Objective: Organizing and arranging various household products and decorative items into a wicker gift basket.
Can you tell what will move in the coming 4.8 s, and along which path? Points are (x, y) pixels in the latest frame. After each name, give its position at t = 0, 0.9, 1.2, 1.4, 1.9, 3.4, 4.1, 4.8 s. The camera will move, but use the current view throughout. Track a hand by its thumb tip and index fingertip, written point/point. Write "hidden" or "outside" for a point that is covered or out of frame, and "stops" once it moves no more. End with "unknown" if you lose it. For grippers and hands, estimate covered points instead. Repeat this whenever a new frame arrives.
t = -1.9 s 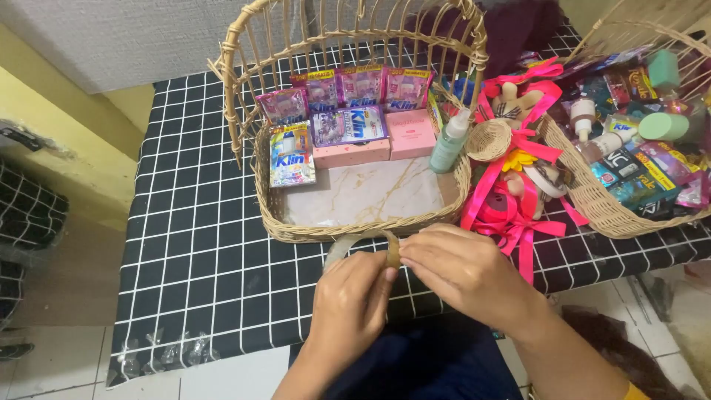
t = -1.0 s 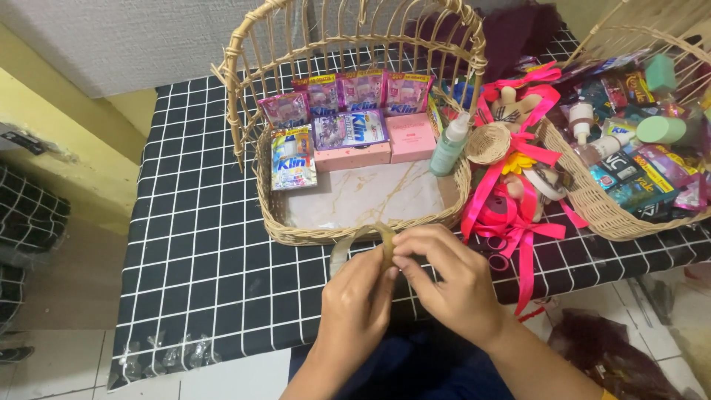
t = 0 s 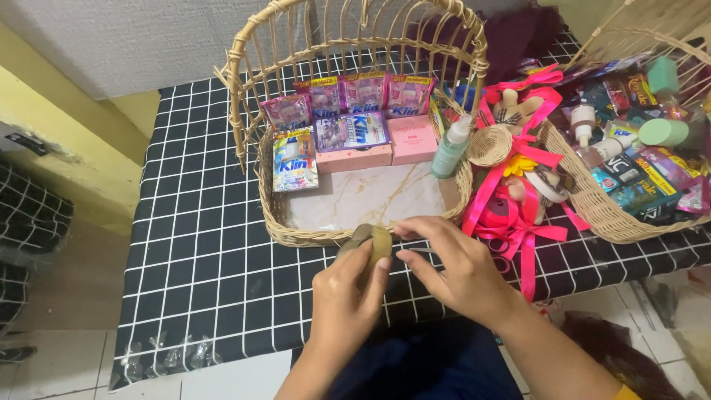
roll of clear tape: (368, 247) (377, 254) (373, 262) (374, 267) (366, 284) (366, 275) (351, 311) (336, 299)
scissors with pink and black handles: (495, 256) (495, 256) (495, 256) (483, 254) (463, 251) (435, 260) (451, 266) (445, 261)
left hand: (384, 259)/(381, 246) (394, 266)/(368, 240) (383, 262)/(369, 242) (385, 266)/(391, 244) (381, 266)/(379, 251) (386, 273)/(386, 251) (370, 303)/(371, 269) (396, 295)/(389, 253)
right hand: (401, 254)/(400, 224) (409, 259)/(407, 268) (405, 266)/(405, 272) (406, 248)/(406, 251) (483, 252)/(476, 242) (467, 291)/(449, 246) (492, 281)/(473, 250) (460, 256)/(451, 243)

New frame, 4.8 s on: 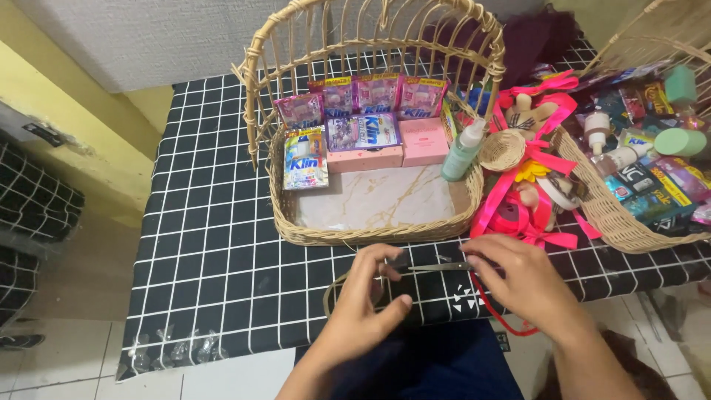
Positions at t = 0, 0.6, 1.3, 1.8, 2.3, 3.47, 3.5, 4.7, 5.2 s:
left hand: (407, 298)/(401, 256) (387, 267)/(405, 238) (361, 157)/(363, 141) (357, 158)/(356, 148) (355, 158)/(355, 147) (358, 159)/(359, 152) (358, 159)/(359, 152) (324, 204)/(322, 185) (319, 206)/(323, 198)
right hand: (471, 261)/(461, 248) (407, 244)/(410, 234) (405, 158)/(407, 158) (375, 145)/(377, 148) (369, 144)/(379, 153) (390, 174)/(377, 159) (389, 175)/(376, 159) (688, 199)/(689, 192) (620, 193)/(665, 166)

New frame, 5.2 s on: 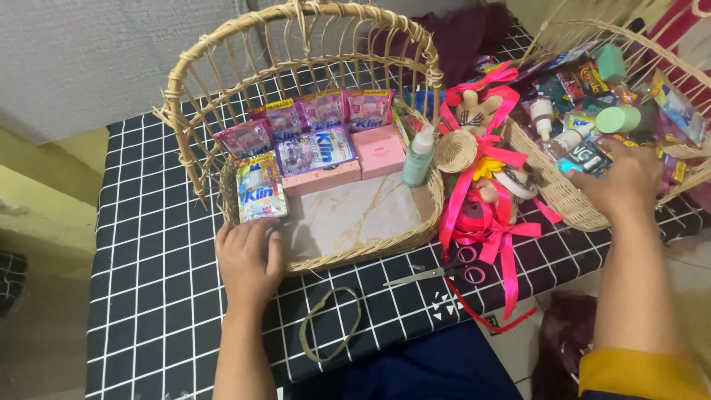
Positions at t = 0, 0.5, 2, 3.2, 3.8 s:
pink Klin detergent sachet: hidden hidden (376, 191) (369, 151) (373, 205)
left hand: (273, 235)/(276, 225) (271, 235)/(279, 231) (373, 210)/(356, 179) (360, 167)/(368, 157) (350, 241)/(354, 227)
right hand: (568, 172)/(604, 140) (593, 121)/(601, 102) (398, 203)/(399, 187) (421, 172)/(419, 162) (603, 94)/(588, 86)

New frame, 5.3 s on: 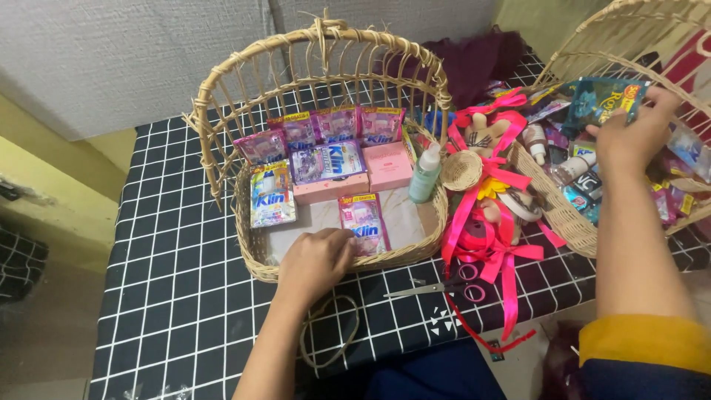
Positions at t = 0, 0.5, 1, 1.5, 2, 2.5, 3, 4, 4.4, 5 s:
teal Royale sachet: (604, 104) (450, 184) (376, 237) (357, 239) (349, 238) (340, 224) (351, 219) (358, 245) (364, 240) (368, 239)
left hand: (351, 242)/(344, 250) (372, 239)/(359, 195) (372, 223)/(372, 209) (350, 222)/(357, 218) (324, 216)/(337, 225) (309, 206)/(321, 202) (350, 218)/(319, 186) (373, 248)/(361, 215) (375, 244)/(365, 209) (376, 241)/(363, 211)
right hand: (623, 113)/(645, 97) (476, 172)/(485, 158) (370, 226)/(375, 205) (352, 216)/(356, 219) (397, 193)/(383, 200) (416, 228)/(403, 218) (379, 234)/(381, 225) (370, 226)/(369, 225) (388, 208)/(379, 217) (391, 208)/(383, 209)

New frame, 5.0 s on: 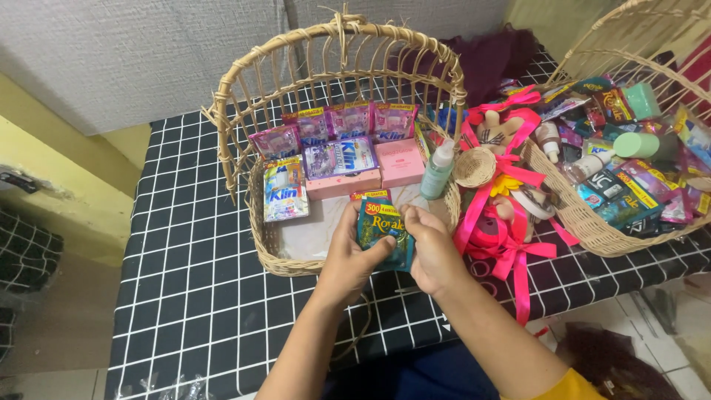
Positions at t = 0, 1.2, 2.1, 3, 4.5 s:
teal Royale sachet: (384, 236) (396, 157) (400, 157) (402, 156) (397, 164)
left hand: (393, 237)/(379, 207) (401, 177)/(395, 160) (400, 176)/(397, 163) (412, 180)/(407, 154) (292, 249)/(300, 242)
right hand: (407, 205)/(398, 205) (440, 217)/(433, 214) (456, 192)/(447, 171) (452, 197)/(445, 178) (570, 260)/(584, 254)

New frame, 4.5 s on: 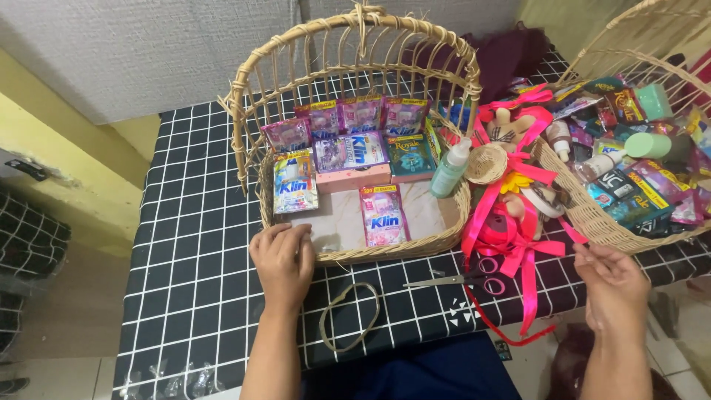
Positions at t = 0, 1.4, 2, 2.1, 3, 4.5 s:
pink Klin detergent sachet: (383, 216) (383, 216) (383, 216) (383, 216) (375, 210) (359, 165)
left hand: (302, 238)/(309, 231) (302, 238)/(310, 232) (302, 238)/(309, 230) (303, 234)/(310, 227) (306, 235)/(312, 227) (318, 198)/(316, 192)
right hand: (579, 256)/(593, 251) (596, 267)/(579, 250) (542, 240)/(545, 233) (481, 232)/(483, 227) (382, 217)/(389, 213) (366, 175)/(371, 159)

